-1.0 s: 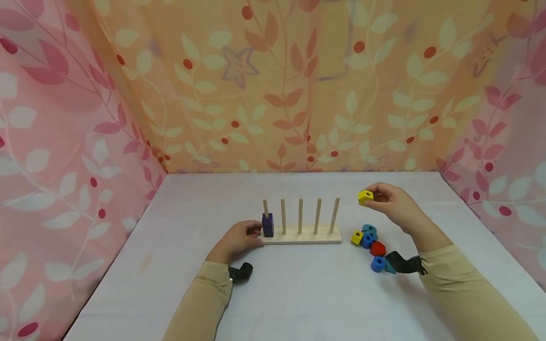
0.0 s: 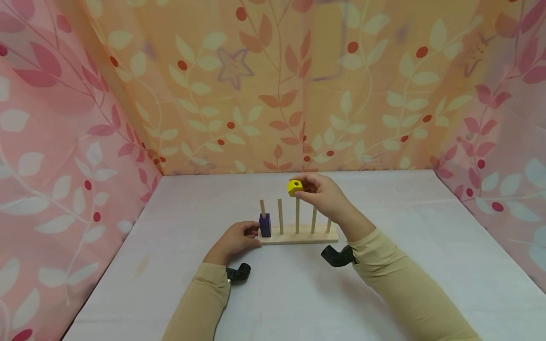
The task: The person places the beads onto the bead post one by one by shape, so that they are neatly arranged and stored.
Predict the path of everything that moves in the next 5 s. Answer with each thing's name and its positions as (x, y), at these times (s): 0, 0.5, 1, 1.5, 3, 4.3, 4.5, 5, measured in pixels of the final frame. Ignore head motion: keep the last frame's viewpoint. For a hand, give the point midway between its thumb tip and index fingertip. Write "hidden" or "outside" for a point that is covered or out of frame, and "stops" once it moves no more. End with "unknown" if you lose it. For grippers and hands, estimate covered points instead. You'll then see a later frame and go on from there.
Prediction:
yellow pentagon bead: (294, 188) (283, 187) (280, 194) (280, 195) (281, 223) (281, 230) stops
right hand: (292, 189) (282, 186) (277, 193) (281, 189) (283, 224) (285, 225) (289, 224) (311, 231)

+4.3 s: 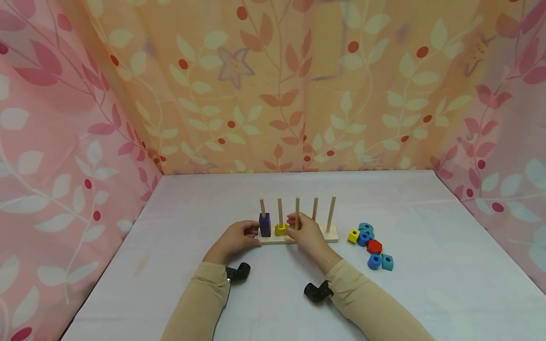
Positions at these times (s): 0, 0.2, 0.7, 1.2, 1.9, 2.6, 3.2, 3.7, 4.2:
yellow pentagon bead: (353, 236) (353, 236) (353, 236) (353, 236) (351, 237) (346, 235) (351, 216) (346, 188) (315, 184)
right hand: (285, 225) (289, 224) (311, 231) (348, 225) (351, 238) (348, 238) (353, 218) (349, 190) (316, 186)

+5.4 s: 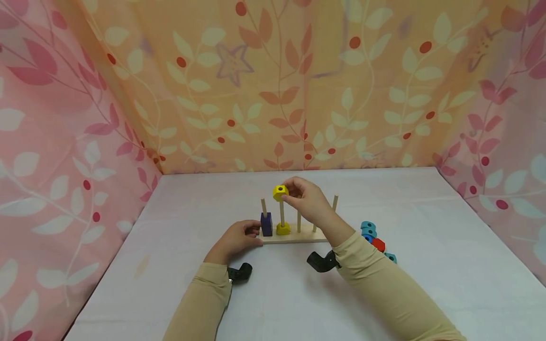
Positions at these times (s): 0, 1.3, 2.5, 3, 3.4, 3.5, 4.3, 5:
yellow pentagon bead: (281, 192) (282, 209) (282, 222) stops
right hand: (280, 193) (283, 209) (286, 219) (302, 222) (332, 226) (346, 226) (375, 240) (375, 247)

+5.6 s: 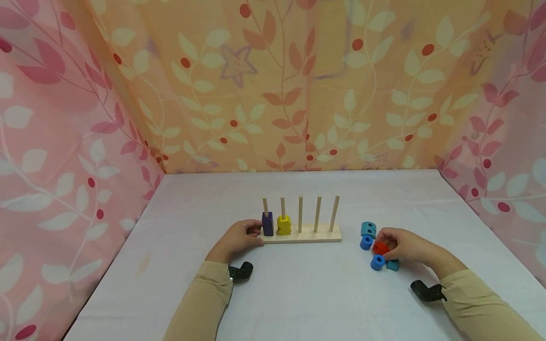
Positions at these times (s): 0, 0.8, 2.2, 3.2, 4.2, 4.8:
red hexagon bead: (381, 248) (375, 224) (290, 189) (282, 196) (283, 204) (284, 214)
right hand: (378, 253) (374, 226) (289, 191) (281, 198) (284, 202) (285, 214)

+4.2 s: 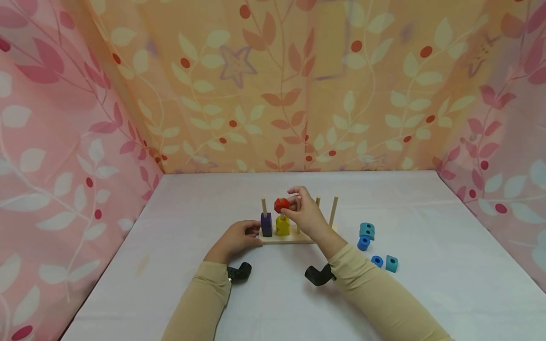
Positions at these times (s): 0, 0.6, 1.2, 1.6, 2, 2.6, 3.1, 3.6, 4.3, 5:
teal flat bead: (392, 263) (392, 263) (392, 263) (392, 263) (392, 263) (392, 263) (392, 263) (392, 261) (386, 236) (346, 193)
right hand: (283, 202) (284, 214) (292, 214) (325, 220) (363, 224) (391, 252) (390, 264) (392, 264) (385, 239) (346, 196)

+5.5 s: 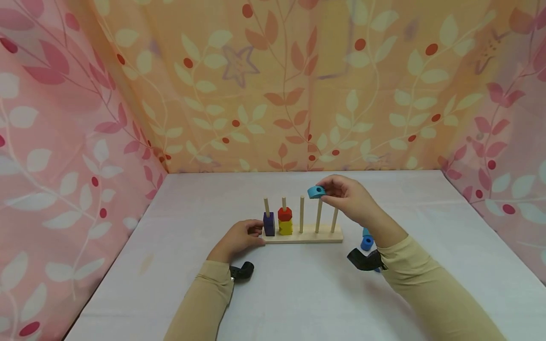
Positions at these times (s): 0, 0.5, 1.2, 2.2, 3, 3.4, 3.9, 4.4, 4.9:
teal flat bead: (317, 191) (304, 192) (302, 195) (302, 213) (301, 230) stops
right hand: (318, 194) (304, 193) (301, 196) (304, 214) (305, 224) (305, 223) (305, 221) (316, 222) (346, 220)

